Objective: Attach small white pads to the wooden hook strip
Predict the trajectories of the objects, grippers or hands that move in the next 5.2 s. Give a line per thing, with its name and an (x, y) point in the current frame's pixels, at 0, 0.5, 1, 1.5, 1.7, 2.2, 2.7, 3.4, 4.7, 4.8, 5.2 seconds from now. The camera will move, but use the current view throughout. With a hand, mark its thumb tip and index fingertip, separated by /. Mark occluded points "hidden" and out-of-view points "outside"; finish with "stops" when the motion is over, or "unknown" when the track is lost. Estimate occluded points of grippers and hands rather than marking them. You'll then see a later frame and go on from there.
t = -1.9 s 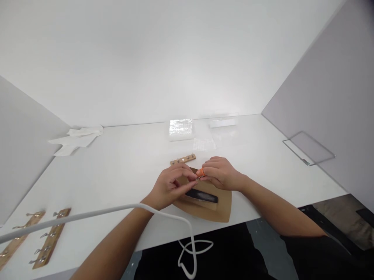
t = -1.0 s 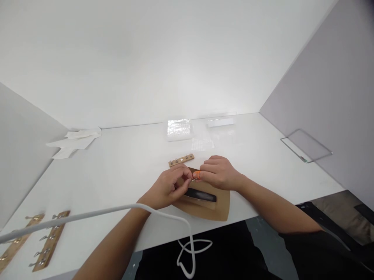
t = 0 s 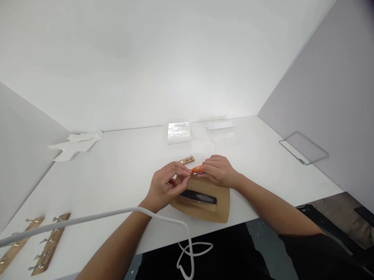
left hand: (187, 178)/(188, 179) (192, 183)/(192, 186) (191, 183)/(194, 187) (188, 180)/(189, 183) (187, 178)/(189, 181) (186, 178)/(188, 181) (186, 177)/(184, 179) (187, 177)/(189, 179) (191, 176)/(193, 175) stops
right hand: (198, 175)/(198, 172) (207, 158)/(204, 157) (208, 156)/(205, 155) (207, 157)/(204, 156) (207, 157)/(204, 156) (206, 158)/(205, 157) (206, 159)/(204, 158) (204, 163)/(202, 162) (198, 172)/(206, 176) stops

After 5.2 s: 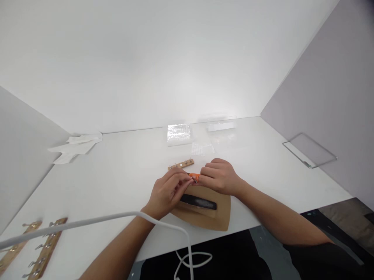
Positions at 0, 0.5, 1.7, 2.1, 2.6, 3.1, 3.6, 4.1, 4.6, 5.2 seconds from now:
left hand: (188, 182)/(190, 181) (189, 184)/(193, 178) (178, 163)/(179, 161) (180, 163)/(180, 163) (182, 164)/(181, 166) (181, 164)/(180, 165) (181, 163)/(181, 164) (181, 163)/(180, 164) (182, 164)/(181, 163) (185, 163)/(186, 161)
right hand: (196, 179)/(202, 180) (195, 180)/(200, 179) (196, 163)/(195, 161) stops

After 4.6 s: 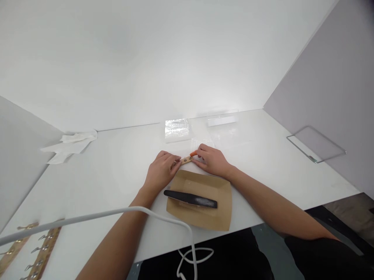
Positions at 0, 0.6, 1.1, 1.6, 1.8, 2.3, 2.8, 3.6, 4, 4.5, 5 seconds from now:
brown paper tray: (199, 200) (199, 200) (199, 200) (199, 200) (201, 198) (200, 189) stops
black tweezers: (191, 199) (191, 199) (191, 199) (191, 199) (192, 198) (194, 188) stops
left hand: (180, 161)/(180, 161) (183, 160)/(185, 159) (179, 156)/(180, 156) (172, 160)/(174, 160) (172, 160)/(173, 160) (181, 168)/(181, 171) (191, 181)/(192, 181) (192, 180)/(195, 178) (192, 180)/(192, 181) (189, 181)/(190, 184) (186, 181)/(189, 183)
right hand: (194, 160)/(193, 157) (193, 160)/(192, 157) (192, 160)/(192, 157) (200, 175)/(202, 169) (199, 179)/(202, 175) (200, 162)/(200, 158) (195, 182)/(199, 181) (197, 179)/(204, 185) (197, 180)/(202, 185) stops

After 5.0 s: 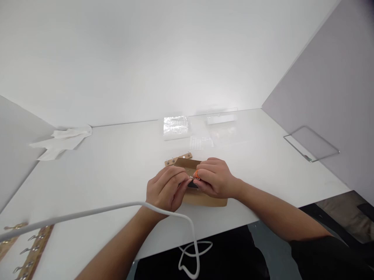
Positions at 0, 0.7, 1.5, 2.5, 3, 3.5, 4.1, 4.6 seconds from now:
left hand: (185, 178)/(188, 181) (183, 176)/(184, 178) (182, 172)/(192, 169) (177, 168)/(189, 163) (177, 168)/(182, 166) (179, 173)/(180, 174) (188, 178)/(190, 177) (189, 177)/(193, 174)
right hand: (194, 180)/(202, 183) (200, 175)/(206, 180) (209, 173)/(203, 176) (209, 162)/(207, 167) (211, 155)/(207, 156) (201, 159)/(199, 160) (195, 177)/(194, 175) (194, 175)/(202, 175)

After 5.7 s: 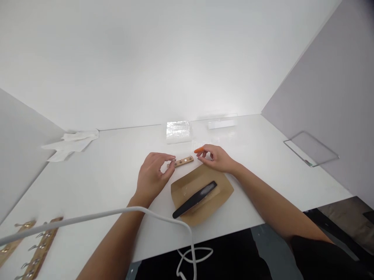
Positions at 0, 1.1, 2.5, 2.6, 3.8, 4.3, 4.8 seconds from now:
left hand: (173, 163)/(175, 162) (182, 159)/(181, 161) (184, 162)/(183, 159) (184, 163)/(183, 159) (185, 164)/(183, 160) (189, 180)/(190, 171) (190, 178)/(192, 175)
right hand: (200, 158)/(197, 155) (202, 164)/(197, 164) (204, 154)/(199, 152) (203, 153)/(199, 151) (191, 150)/(194, 151) (192, 172)/(195, 172) (194, 176)/(195, 177)

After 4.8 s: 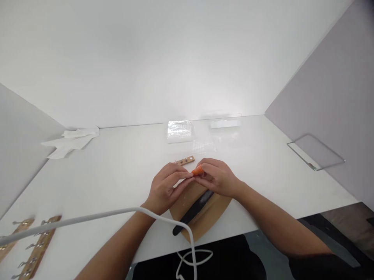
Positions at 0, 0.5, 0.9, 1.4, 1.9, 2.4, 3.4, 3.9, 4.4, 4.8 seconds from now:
left hand: (190, 179)/(193, 177) (191, 184)/(194, 182) (189, 185)/(193, 186) (190, 189)/(192, 194) (186, 187)/(189, 192) (189, 186)/(188, 192) (192, 192)/(192, 193) (189, 187)/(191, 190) (189, 183)/(191, 186) (189, 185)/(190, 189)
right hand: (194, 177)/(196, 178) (193, 186)/(200, 188) (194, 188)/(202, 189) (196, 191)/(197, 188) (195, 186)/(199, 186) (198, 183)/(210, 190) (204, 177)/(215, 189) (202, 178)/(210, 186) (198, 180)/(200, 181) (197, 182)/(198, 177)

